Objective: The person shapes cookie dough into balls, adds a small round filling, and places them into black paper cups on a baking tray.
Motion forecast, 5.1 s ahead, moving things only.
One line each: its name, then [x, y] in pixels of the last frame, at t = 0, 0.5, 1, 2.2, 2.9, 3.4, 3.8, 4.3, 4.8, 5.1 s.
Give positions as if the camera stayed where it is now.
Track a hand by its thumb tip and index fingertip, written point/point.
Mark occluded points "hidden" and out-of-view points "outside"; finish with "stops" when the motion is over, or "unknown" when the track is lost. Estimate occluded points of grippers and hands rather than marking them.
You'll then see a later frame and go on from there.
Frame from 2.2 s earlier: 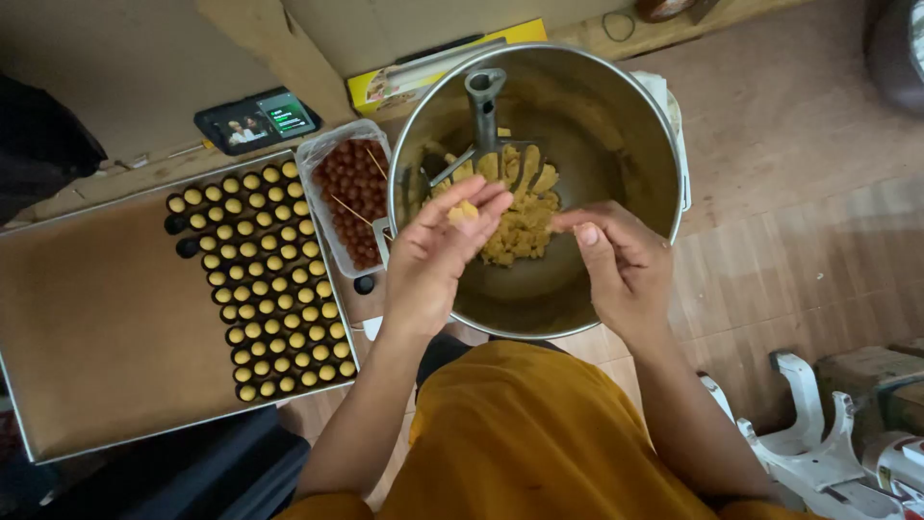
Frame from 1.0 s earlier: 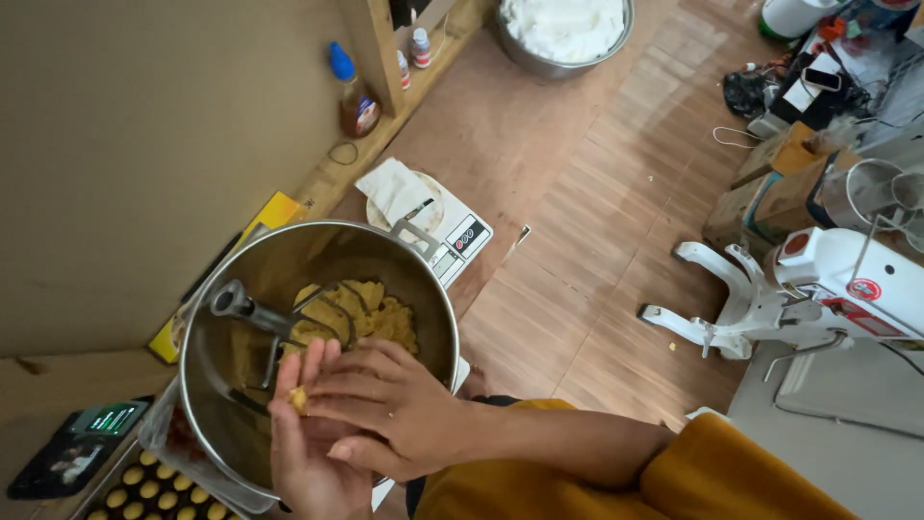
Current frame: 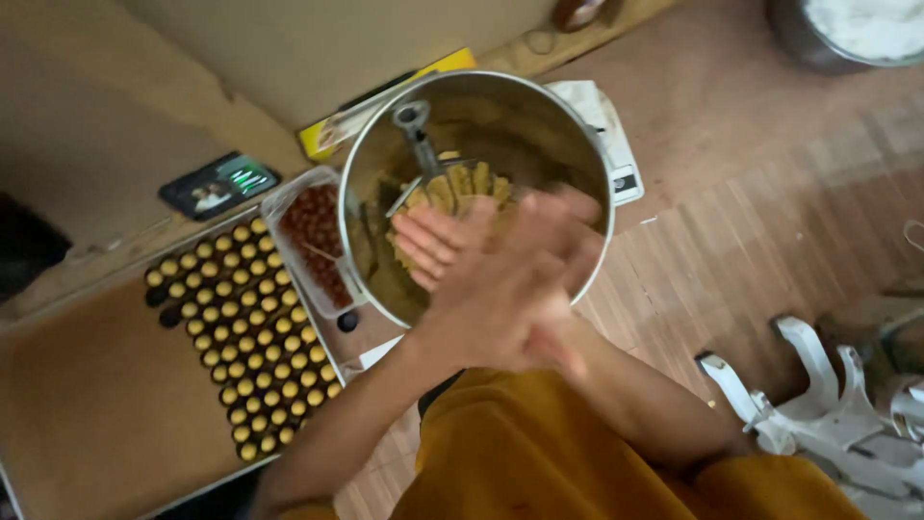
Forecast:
small piece of yellow cookie dough: hidden hidden hidden hidden hidden hidden hidden [499, 279] [512, 309] [510, 304]
left hand: [583, 222]/[495, 161] [593, 420]/[658, 318] [601, 282]/[598, 148] [460, 266]/[466, 138] [592, 436]/[681, 338] [601, 416]/[695, 331] [461, 264]/[550, 164] [406, 224]/[487, 162] [425, 230]/[503, 179] [428, 222]/[513, 165]
right hand: [560, 303]/[483, 192] [597, 210]/[494, 163] [548, 188]/[446, 201] [578, 237]/[528, 147] [551, 191]/[459, 194] [580, 244]/[487, 156] [562, 199]/[619, 115] [491, 185]/[518, 93] [549, 147]/[532, 82] [516, 177]/[545, 84]

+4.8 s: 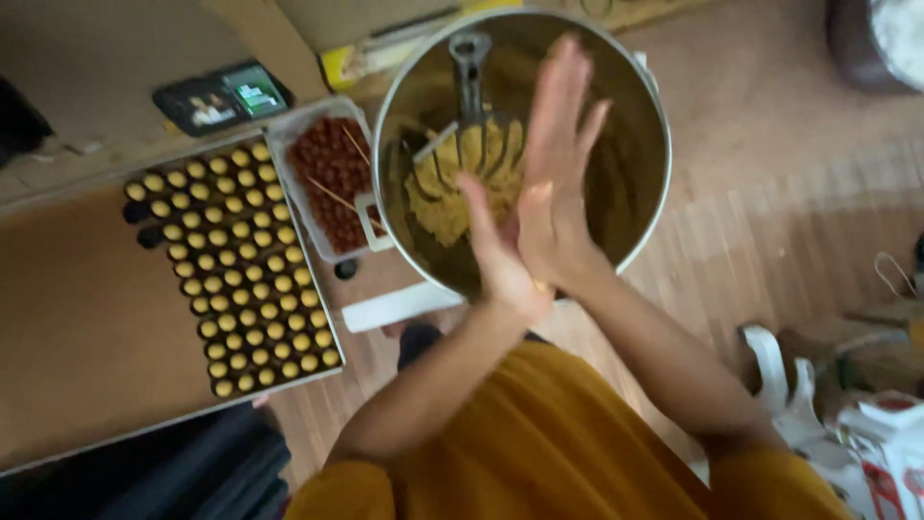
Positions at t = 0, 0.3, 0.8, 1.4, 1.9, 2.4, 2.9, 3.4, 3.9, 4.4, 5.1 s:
small piece of yellow cookie dough: [543, 285] [546, 279] [411, 316] [277, 353] [220, 402] [242, 362] [235, 368] [239, 367] [240, 361] [224, 352] [205, 325]
wooden skewer: [339, 199] [339, 199] [339, 199] [339, 199] [340, 204] [340, 208] [376, 199] [362, 195] [365, 190] [357, 188] [229, 315]
left hand: [463, 188]/[547, 147] [469, 178]/[564, 133] [446, 165]/[476, 116] [212, 300]/[263, 251] [175, 360]/[233, 321] [205, 309]/[257, 278] [202, 320]/[243, 292] [208, 320]/[246, 292] [208, 314]/[246, 286] [182, 301]/[233, 269] [205, 293]/[195, 222]
right hand: [639, 112]/[609, 42] [595, 140]/[634, 43] [540, 168]/[557, 75] [373, 340]/[379, 255] [380, 224]/[381, 208] [375, 245]/[368, 229] [397, 230]/[399, 215] [383, 221]/[382, 207] [387, 225]/[385, 205] [379, 219]/[373, 201] [297, 324]/[255, 308]

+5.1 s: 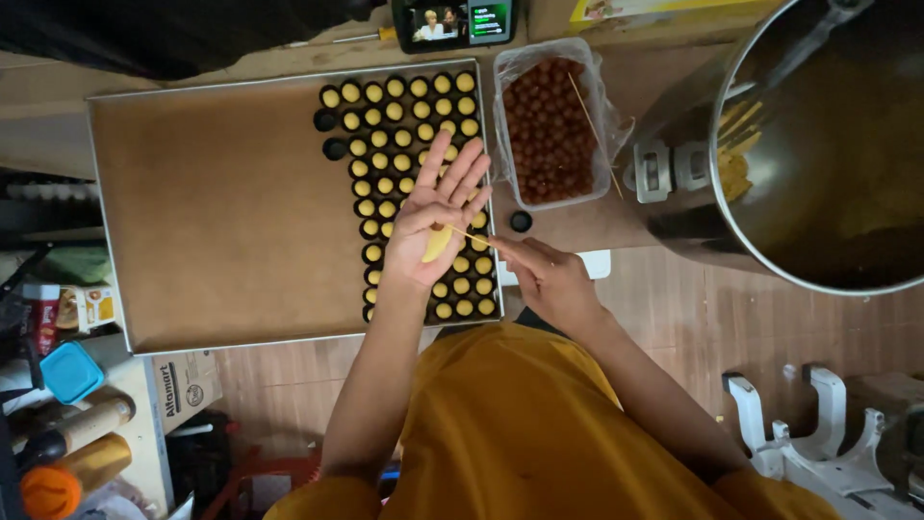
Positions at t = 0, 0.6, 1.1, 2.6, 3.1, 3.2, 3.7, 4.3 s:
small piece of yellow cookie dough: [436, 243] [414, 246] [457, 245] [456, 255] [462, 256] [461, 258] [453, 255] [449, 235]
wooden skewer: [471, 237] [553, 141] [568, 141] stops
small brown filling ball: hidden [416, 234] [468, 233] hidden hidden hidden hidden hidden
left hand: [450, 210]/[447, 134] [401, 203]/[412, 152] [416, 178]/[467, 136] [401, 188]/[465, 138] [431, 181]/[494, 149] [433, 179]/[495, 150] [413, 174]/[482, 142] [383, 182]/[442, 144]
right hand: [517, 261]/[492, 236] [568, 189]/[566, 154] [484, 220]/[507, 146] [476, 251]/[475, 229] [475, 257]/[467, 228] [473, 258]/[468, 236] [472, 250]/[467, 219] [478, 249]/[465, 215]

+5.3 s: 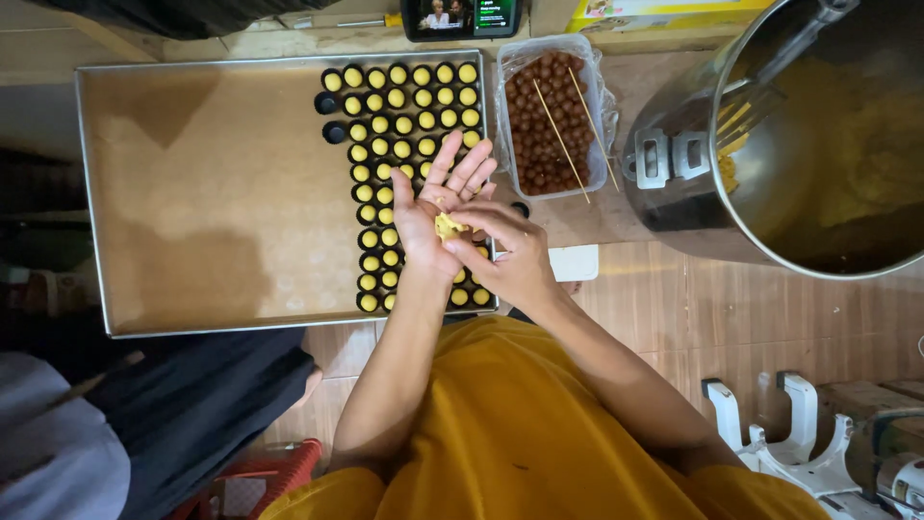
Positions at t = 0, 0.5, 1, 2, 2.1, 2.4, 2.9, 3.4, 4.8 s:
small piece of yellow cookie dough: [448, 227] [482, 204] [520, 195] [677, 156] [628, 146] [505, 201] [507, 238] [571, 229] [812, 188]
left hand: [389, 169]/[457, 136] [416, 168]/[462, 146] [522, 214]/[521, 174] [678, 171]/[681, 141] [629, 152]/[630, 128] [501, 199]/[504, 183] [487, 232]/[505, 226] [552, 236]/[563, 217] [805, 208]/[852, 148]
right hand: [452, 240]/[452, 217] [504, 203]/[494, 192] [539, 194]/[536, 183] [727, 205]/[731, 187] [687, 220]/[688, 206] [585, 242]/[583, 233] [563, 234]/[563, 228] [603, 243]/[596, 222] [890, 161]/[869, 97]

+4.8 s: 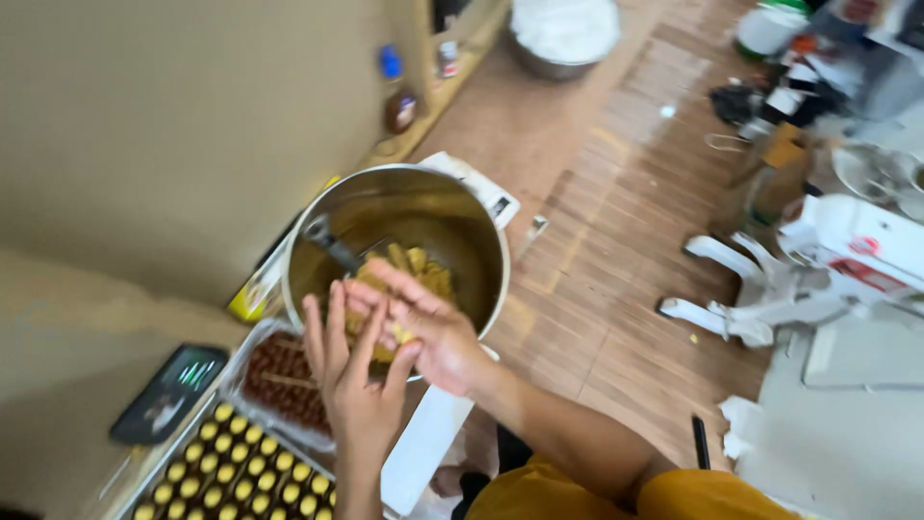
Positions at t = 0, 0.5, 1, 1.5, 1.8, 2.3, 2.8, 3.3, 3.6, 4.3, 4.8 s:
small piece of yellow cookie dough: [403, 332] [436, 302] [434, 303] [416, 313] [429, 302] [413, 307] hidden hidden hidden hidden hidden
left hand: [415, 342]/[386, 305] [439, 314]/[385, 244] [327, 338]/[315, 232] [292, 380]/[288, 260] [352, 346]/[344, 249] [377, 299]/[338, 235] [527, 270]/[479, 190] [519, 287]/[494, 231] [535, 288]/[536, 212] [552, 284]/[538, 200] [552, 310]/[529, 234]
right hand: [404, 296]/[377, 260] [432, 245]/[378, 248] [440, 245]/[383, 219] [416, 250]/[365, 229] [426, 222]/[373, 204] [432, 253]/[375, 225] [497, 227]/[419, 197] [476, 211]/[396, 231] [451, 207]/[389, 247] [449, 216]/[384, 254] [464, 206]/[392, 260]

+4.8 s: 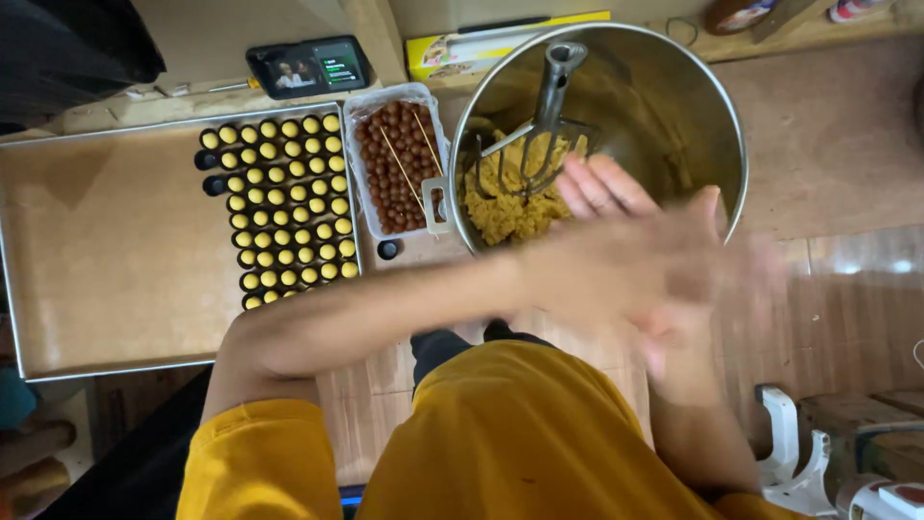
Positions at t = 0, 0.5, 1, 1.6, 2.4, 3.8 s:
left hand: [661, 366]/[750, 301] [703, 396]/[802, 293] [680, 416]/[778, 341] [694, 434]/[793, 351] [682, 444]/[786, 356] [599, 292]/[609, 247]
right hand: [708, 192]/[581, 164] [664, 223]/[536, 188] [726, 202]/[583, 173] [659, 213]/[526, 196] [710, 201]/[541, 188] [672, 190]/[574, 170]

